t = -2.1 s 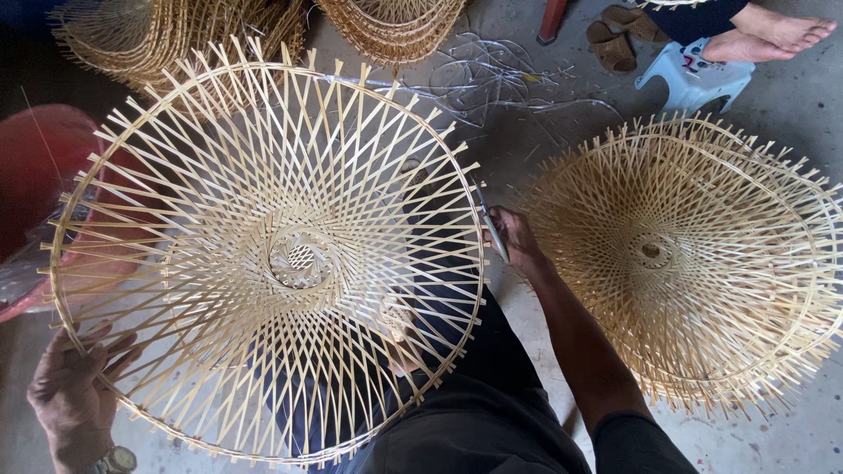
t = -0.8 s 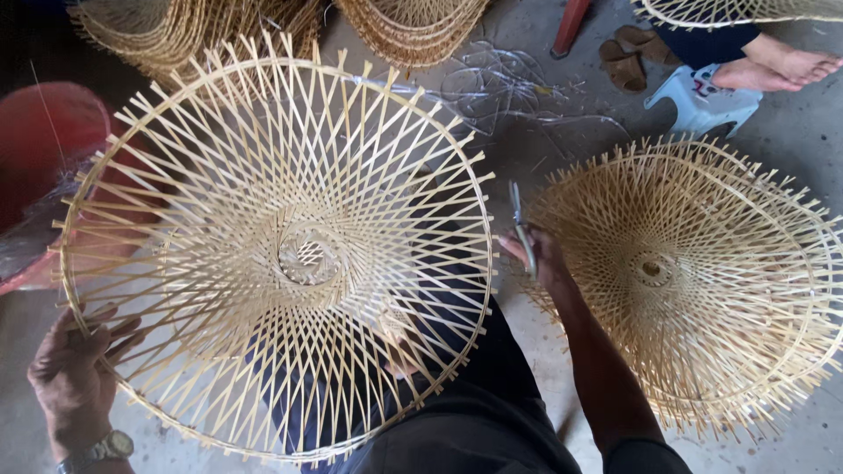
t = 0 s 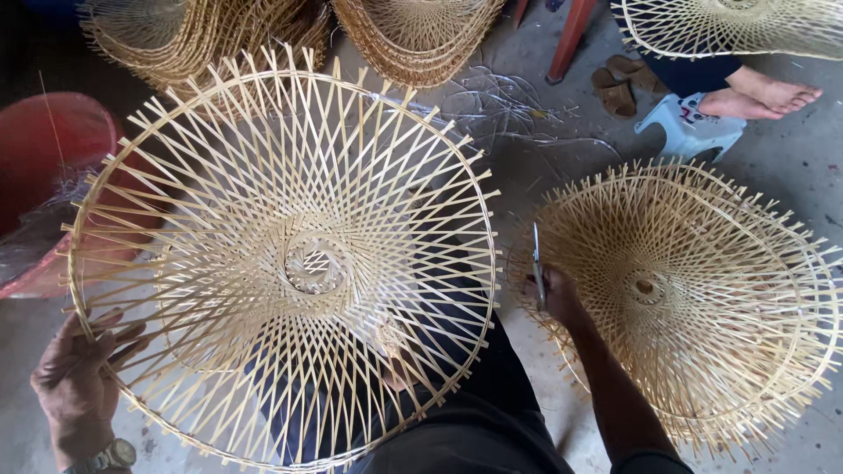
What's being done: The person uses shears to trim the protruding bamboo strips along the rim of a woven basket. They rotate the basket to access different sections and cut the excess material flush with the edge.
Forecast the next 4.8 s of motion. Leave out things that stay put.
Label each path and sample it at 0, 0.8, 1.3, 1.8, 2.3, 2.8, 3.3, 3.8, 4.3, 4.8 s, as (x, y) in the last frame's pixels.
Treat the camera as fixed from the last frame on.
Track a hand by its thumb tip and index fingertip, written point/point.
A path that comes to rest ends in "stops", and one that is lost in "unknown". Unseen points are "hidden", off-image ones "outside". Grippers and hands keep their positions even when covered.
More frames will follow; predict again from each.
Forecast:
grey-handled shears: (539, 267) (512, 238) (507, 234) (503, 227) (505, 227) (505, 229) (503, 228) (501, 229) (503, 233) (528, 235)
right hand: (519, 282)/(528, 275) (502, 244)/(502, 237) (500, 231)/(500, 231) (494, 235)/(495, 228) (494, 236)/(497, 227) (507, 222)/(498, 228) (503, 223)/(494, 227) (496, 234)/(491, 233) (505, 231)/(507, 239) (510, 245)/(519, 248)

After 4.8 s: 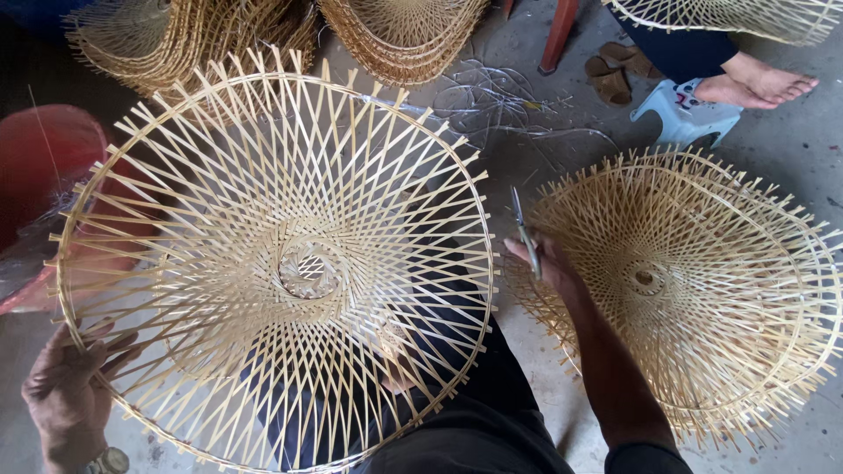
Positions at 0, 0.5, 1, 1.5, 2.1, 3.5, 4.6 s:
woven bamboo basket: (281, 271) (281, 268) (280, 269) (279, 268) (279, 269) (296, 219) (298, 239)
grey-handled shears: (524, 234) (509, 227) (505, 217) (505, 216) (507, 216) (546, 248) (532, 258)
left hand: (101, 350)/(85, 329) (97, 347)/(77, 327) (96, 348)/(77, 330) (94, 351)/(75, 330) (96, 352)/(75, 334) (50, 236)/(57, 209) (87, 209)/(84, 193)
right hand: (506, 245)/(516, 247) (494, 233)/(507, 227) (490, 225)/(502, 224) (492, 225)/(502, 225) (494, 226)/(506, 226) (522, 247)/(522, 249) (515, 261)/(522, 260)

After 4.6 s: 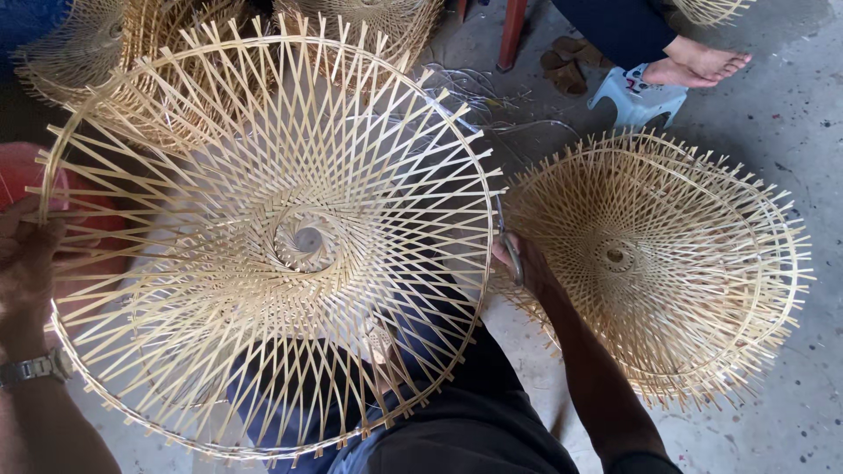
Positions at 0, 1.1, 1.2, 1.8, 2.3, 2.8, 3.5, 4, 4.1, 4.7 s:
grey-handled shears: (508, 244) (507, 234) (506, 237) (518, 233) (520, 245) (518, 242) (516, 229) (516, 220) stops
right hand: (493, 247)/(499, 247) (494, 243)/(498, 246) (493, 247)/(498, 250) (502, 240)/(506, 245) (502, 254)/(509, 252) (509, 257)/(516, 264) (499, 236)/(508, 230) (497, 226)/(508, 223) stops

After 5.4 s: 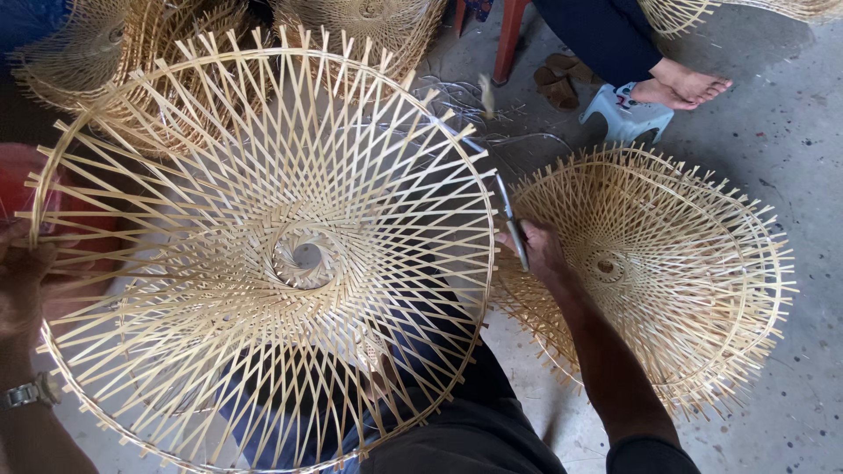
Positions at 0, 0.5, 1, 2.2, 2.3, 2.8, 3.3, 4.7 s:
grey-handled shears: (511, 222) (509, 219) (504, 214) (504, 208) (505, 211) (502, 200) stops
left hand: (52, 252)/(50, 243) (49, 251)/(47, 239) (47, 246)/(44, 236) (51, 245)/(47, 232) (51, 244)/(49, 233) (46, 246)/(42, 233) (39, 246)/(33, 235) (43, 245)/(43, 234)
right hand: (498, 238)/(510, 241) (493, 227)/(506, 222) (489, 224)/(508, 219) (491, 218)/(504, 221) (491, 217)/(506, 218) (485, 208)/(504, 205) stops

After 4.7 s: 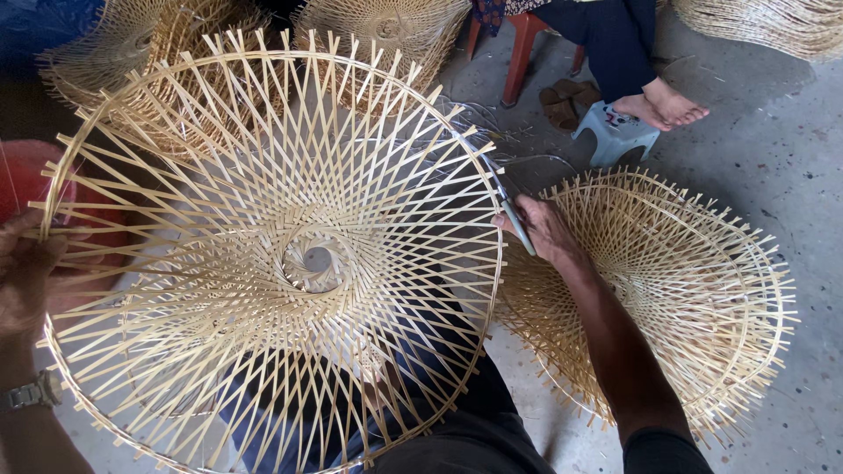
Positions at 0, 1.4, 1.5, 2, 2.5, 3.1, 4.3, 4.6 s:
grey-handled shears: (510, 211) (508, 193) (507, 194) (508, 193) (509, 193) (521, 194) (513, 181) (512, 178)
left hand: (60, 242)/(60, 231) (59, 232)/(57, 216) (57, 231)/(56, 217) (56, 231)/(59, 215) (56, 230)/(59, 214) (58, 223)/(58, 206) stops
right hand: (494, 219)/(510, 223) (491, 203)/(510, 198) (492, 203)/(511, 199) (492, 202)/(508, 200) (493, 200)/(507, 199) (504, 203)/(523, 204) (494, 189)/(514, 187) (492, 185)/(517, 187)

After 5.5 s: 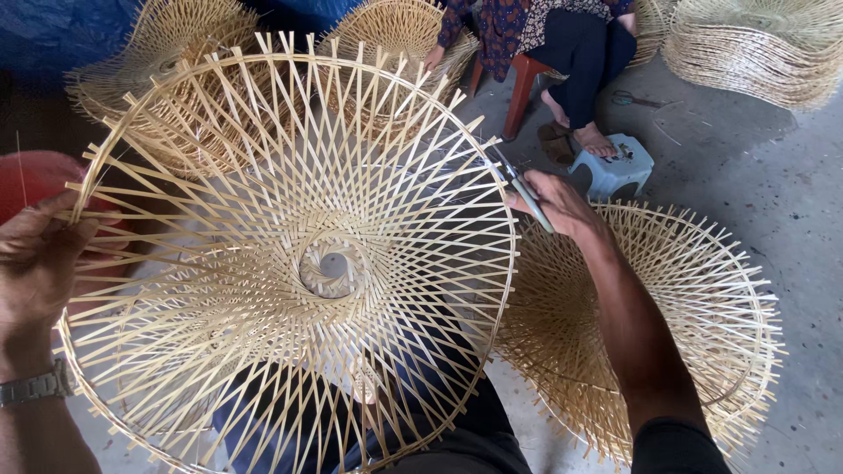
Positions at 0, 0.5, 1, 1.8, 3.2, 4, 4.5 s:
woven bamboo basket: (296, 267) (296, 265) (294, 265) (293, 268) (335, 293) (327, 282) (326, 282)
grey-handled shears: (522, 191) (518, 180) (518, 180) (517, 184) (510, 203) (502, 206) (503, 207)
left hand: (90, 224)/(92, 204) (87, 225)/(90, 203) (86, 224)/(92, 201) (85, 229)/(91, 212) (324, 228)/(327, 215) (421, 186)/(423, 172) (420, 191)/(414, 185)
right hand: (506, 200)/(526, 201) (500, 191)/(523, 190) (503, 193)/(529, 195) (504, 196)/(527, 198) (486, 210)/(496, 200) (479, 213)/(491, 200) (478, 213)/(490, 199)

